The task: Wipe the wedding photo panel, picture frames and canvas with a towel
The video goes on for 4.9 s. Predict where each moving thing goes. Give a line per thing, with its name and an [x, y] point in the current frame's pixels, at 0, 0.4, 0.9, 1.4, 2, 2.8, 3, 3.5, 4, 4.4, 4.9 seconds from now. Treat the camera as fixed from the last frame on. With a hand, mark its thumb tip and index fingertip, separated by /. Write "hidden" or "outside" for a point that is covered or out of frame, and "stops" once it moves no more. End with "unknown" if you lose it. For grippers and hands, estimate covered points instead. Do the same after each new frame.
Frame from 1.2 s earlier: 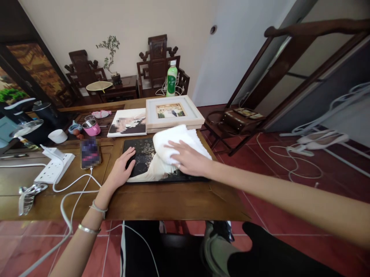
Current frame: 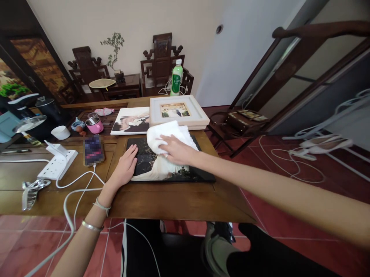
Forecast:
white folded towel: [170, 141] [172, 183] [163, 150] [161, 140] [168, 191] [159, 153] [159, 173] [177, 152] [143, 135] [176, 137] [194, 151]
left hand: [137, 158]/[140, 148] [137, 158]/[140, 148] [137, 159]/[140, 148] [137, 159]/[140, 148] [136, 158]/[140, 148] [133, 154]/[135, 142] [132, 154]/[134, 143] [138, 157]/[140, 149] stops
right hand: [164, 154]/[158, 152] [169, 217]/[159, 212] [160, 168]/[152, 165] [154, 154]/[148, 150] [167, 226]/[155, 219] [155, 175]/[146, 170] [162, 200]/[152, 198] [175, 170]/[169, 170] [131, 142]/[132, 142] [170, 143]/[168, 144] [194, 170]/[190, 172]

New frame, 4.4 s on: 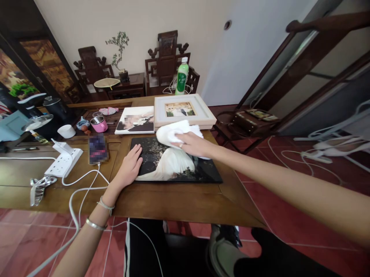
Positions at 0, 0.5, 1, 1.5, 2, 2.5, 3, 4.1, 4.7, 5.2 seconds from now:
white folded towel: [180, 136] [200, 151] [196, 167] [192, 136] [196, 181] [184, 135] [172, 189] [171, 175] [173, 147] [163, 174]
left hand: [142, 158]/[144, 148] [141, 157]/[143, 147] [141, 158]/[144, 147] [141, 158]/[143, 147] [140, 158]/[143, 147] [140, 158]/[143, 147] [140, 158]/[143, 147] [140, 158]/[144, 148] [140, 158]/[143, 148] [135, 154]/[137, 141]
right hand: [175, 143]/[173, 144] [200, 171]/[195, 173] [201, 191]/[195, 193] [191, 149]/[189, 150] [202, 210]/[193, 212] [173, 146]/[170, 146] [171, 225]/[159, 216] [165, 209]/[157, 201] [163, 162]/[156, 156] [163, 202]/[154, 199]

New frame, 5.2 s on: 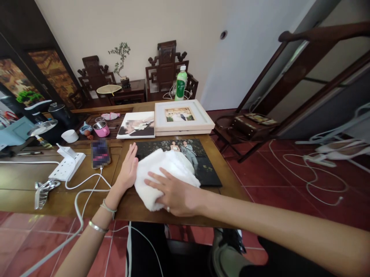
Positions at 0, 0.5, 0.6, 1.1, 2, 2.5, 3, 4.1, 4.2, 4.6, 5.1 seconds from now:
white folded towel: [164, 177] [186, 156] [180, 150] [155, 141] [178, 161] [153, 153] [216, 122] [263, 113] [228, 124] [200, 160] [194, 156]
dark wedding photo panel with white back and stand: [174, 162] [174, 162] [174, 162] [174, 162] [174, 162] [179, 163] [179, 129] [174, 176] [175, 177] [173, 170] [167, 167]
left hand: [137, 158]/[139, 145] [144, 162]/[145, 153] [144, 162]/[145, 153] [143, 161]/[145, 152] [119, 145]/[125, 144] [105, 137]/[119, 131] [138, 139]/[141, 126] [132, 166]/[133, 162] [134, 165]/[136, 162] [135, 159]/[136, 159] [142, 162]/[130, 161]
right hand: [164, 205]/[156, 202] [182, 173]/[177, 173] [171, 162]/[168, 161] [145, 150]/[145, 149] [176, 181]/[167, 178] [140, 189]/[139, 174] [194, 155]/[202, 158] [254, 127]/[267, 135] [236, 144]/[242, 156] [199, 176]/[203, 180] [190, 174]/[189, 174]

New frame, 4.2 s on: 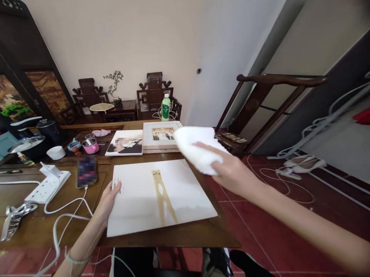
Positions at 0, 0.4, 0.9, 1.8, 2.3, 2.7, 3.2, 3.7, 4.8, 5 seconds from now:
white folded towel: [200, 148] [183, 178] [178, 174] [175, 167] [172, 160] [174, 159] [183, 175] [186, 192] [187, 199] [179, 178]
dark wedding photo panel with white back and stand: [160, 195] [159, 188] [153, 185] [157, 182] stops
left hand: [121, 183]/[123, 180] [123, 177]/[124, 177] [129, 180]/[119, 179] [130, 183]/[129, 172] [131, 182]/[131, 171] [132, 181]/[132, 170] [132, 182]/[131, 171] [132, 180]/[130, 169] stops
right hand: [207, 164]/[213, 175] [182, 193]/[186, 197] [175, 192]/[174, 192] [184, 182]/[171, 183] [180, 171]/[164, 171] [180, 172]/[164, 171] [186, 192]/[172, 192] [194, 213]/[171, 212] [192, 226]/[179, 228] [188, 198]/[173, 199]

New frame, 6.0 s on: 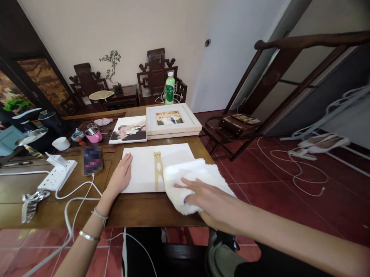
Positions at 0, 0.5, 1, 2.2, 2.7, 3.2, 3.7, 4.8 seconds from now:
white folded towel: [195, 184] [179, 144] [190, 165] [164, 164] [161, 164] [155, 156] [157, 176] [159, 186]
right hand: [205, 208]/[184, 210] [181, 157]/[171, 156] [193, 188]/[180, 187] [161, 186]/[150, 181] [161, 187]/[150, 182] [150, 173]/[141, 168] [150, 203]/[141, 195] [150, 218]/[142, 208]

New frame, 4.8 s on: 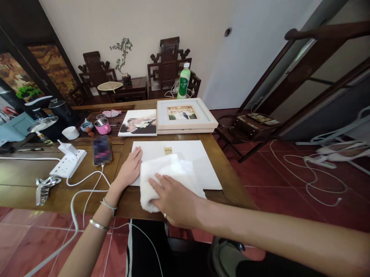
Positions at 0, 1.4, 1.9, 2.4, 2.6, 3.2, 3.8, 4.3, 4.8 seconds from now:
white folded towel: [170, 181] [169, 156] [146, 143] [188, 143] [205, 143] [201, 160] [194, 140] [196, 154] [206, 180]
right hand: [160, 212]/[151, 201] [170, 173]/[163, 173] [136, 143]/[134, 145] unknown

